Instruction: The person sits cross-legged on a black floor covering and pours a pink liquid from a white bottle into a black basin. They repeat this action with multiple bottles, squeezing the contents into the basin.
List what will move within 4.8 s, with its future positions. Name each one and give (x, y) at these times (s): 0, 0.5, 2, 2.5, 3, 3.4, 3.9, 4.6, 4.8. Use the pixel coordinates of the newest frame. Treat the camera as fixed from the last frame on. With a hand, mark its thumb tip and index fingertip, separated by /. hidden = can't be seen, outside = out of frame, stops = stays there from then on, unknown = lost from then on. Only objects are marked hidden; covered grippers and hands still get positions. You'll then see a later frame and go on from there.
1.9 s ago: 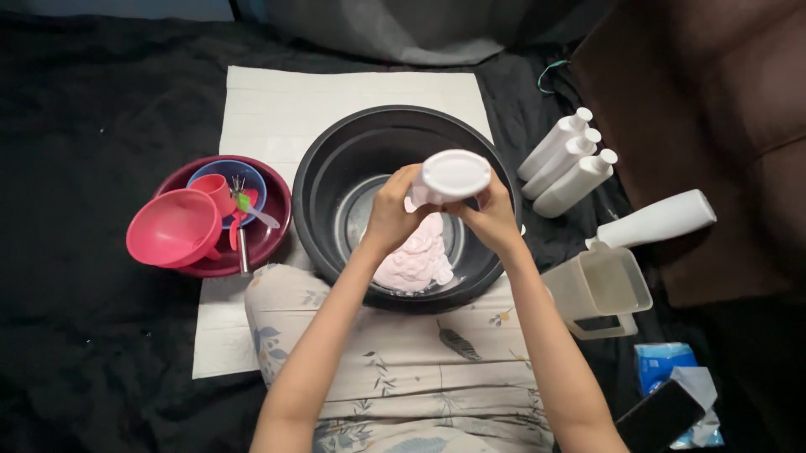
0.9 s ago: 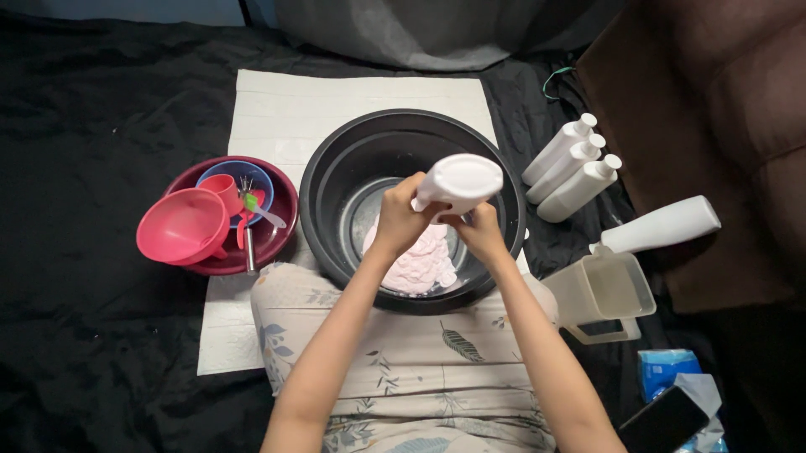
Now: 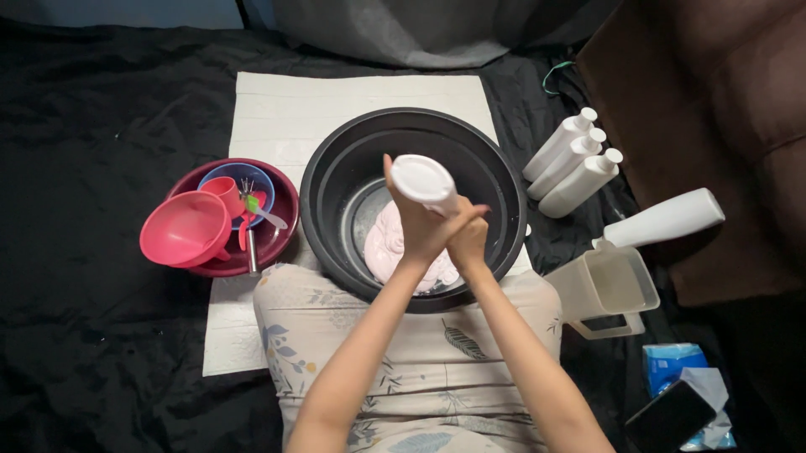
white plastic squeeze bottle: (431, 194) (448, 192) (458, 184) (461, 172) (443, 174) (439, 184) (448, 173) stops
left hand: (479, 211)/(391, 160) (467, 223)/(441, 158) (451, 213)/(440, 193) (441, 208)/(434, 174) (444, 188)/(432, 161) (438, 189)/(424, 183) (454, 182)/(441, 160) (436, 197)/(420, 193) (430, 200)/(418, 199)
right hand: (442, 207)/(453, 205) (450, 207)/(460, 183) (415, 212)/(436, 168) (463, 186)/(482, 141) (437, 188)/(455, 147) (438, 189)/(454, 169) (426, 217)/(436, 188) (443, 201)/(444, 189) (443, 205)/(443, 194)

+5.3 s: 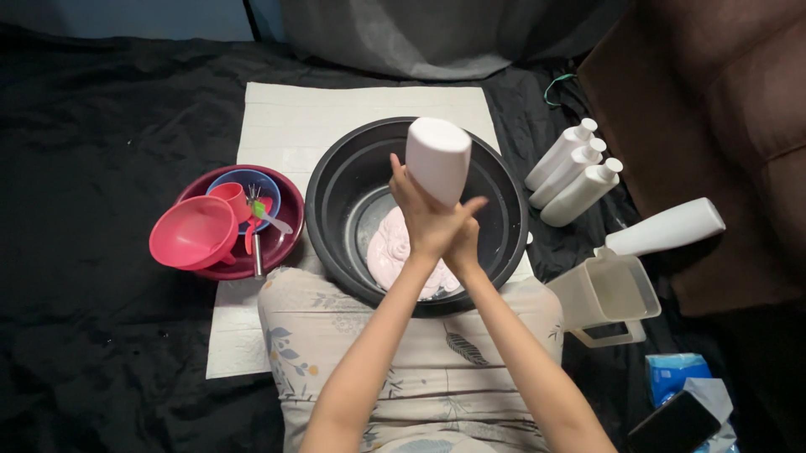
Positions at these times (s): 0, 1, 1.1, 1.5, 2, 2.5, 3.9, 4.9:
white plastic squeeze bottle: (438, 172) (441, 179) (432, 181) (436, 186) (443, 186) (432, 180) (444, 193) (459, 175)
left hand: (480, 205)/(391, 156) (471, 199)/(435, 159) (462, 188)/(427, 155) (462, 197)/(434, 153) (446, 190)/(437, 174) (439, 170)/(421, 152) (465, 219)/(421, 154) (469, 192)/(450, 150)
right hand: (436, 212)/(440, 200) (413, 224)/(444, 176) (411, 225)/(445, 173) (436, 205)/(442, 166) (443, 192)/(461, 171) (429, 237)/(428, 205) (425, 215)/(447, 185) (467, 193)/(480, 151)

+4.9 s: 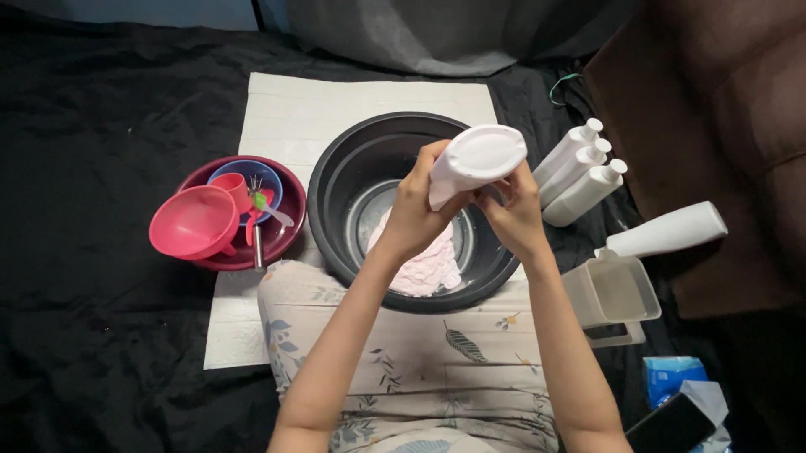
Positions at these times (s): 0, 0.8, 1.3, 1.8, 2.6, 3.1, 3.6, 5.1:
white plastic squeeze bottle: (465, 172) (450, 181) (448, 192) (439, 197) (449, 208) (555, 150) (522, 172) (494, 152)
left hand: (475, 190)/(457, 147) (459, 185)/(441, 169) (453, 198)/(434, 176) (475, 235)/(444, 165) (447, 217)/(424, 170) (339, 254)/(306, 232) (456, 273)/(414, 203) (349, 248)/(344, 235)
right hand: (472, 191)/(486, 150) (436, 226)/(443, 189) (438, 215)/(455, 195) (416, 226)/(458, 181) (432, 223)/(449, 203) (523, 146)/(537, 124) (494, 158)/(521, 143) (461, 173)/(488, 163)

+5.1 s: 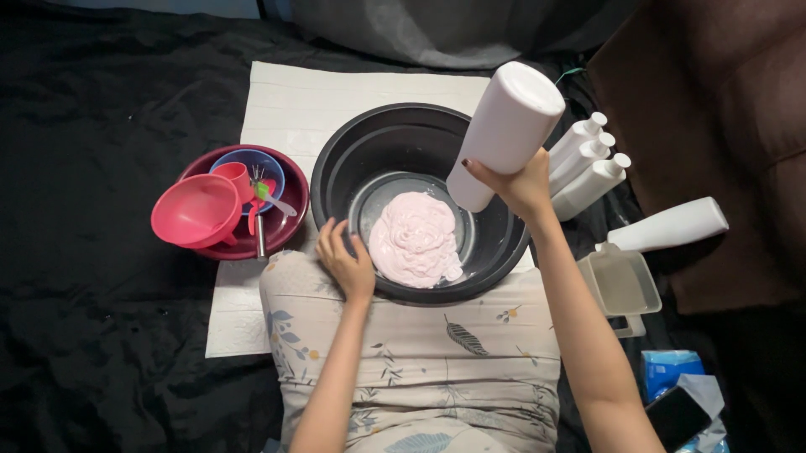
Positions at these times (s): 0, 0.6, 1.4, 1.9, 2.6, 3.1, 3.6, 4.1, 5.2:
white plastic squeeze bottle: (502, 141) (473, 150) (459, 153) (455, 166) (456, 177) (548, 125) (623, 153) (659, 196) (474, 172)
left hand: (352, 236)/(347, 223) (452, 208)/(442, 162) (448, 176)/(436, 161) (445, 186)/(431, 161) (475, 206)/(449, 135) (367, 210)/(354, 198) (341, 254)/(319, 234) (341, 249)/(315, 237) (457, 198)/(446, 187)
right hand: (469, 161)/(495, 152) (450, 182)/(468, 145) (453, 175)/(469, 150) (444, 183)/(465, 160) (431, 213)/(449, 149) (492, 162)/(526, 95) (573, 148)/(623, 110) (648, 192)/(692, 156) (471, 184)/(484, 166)

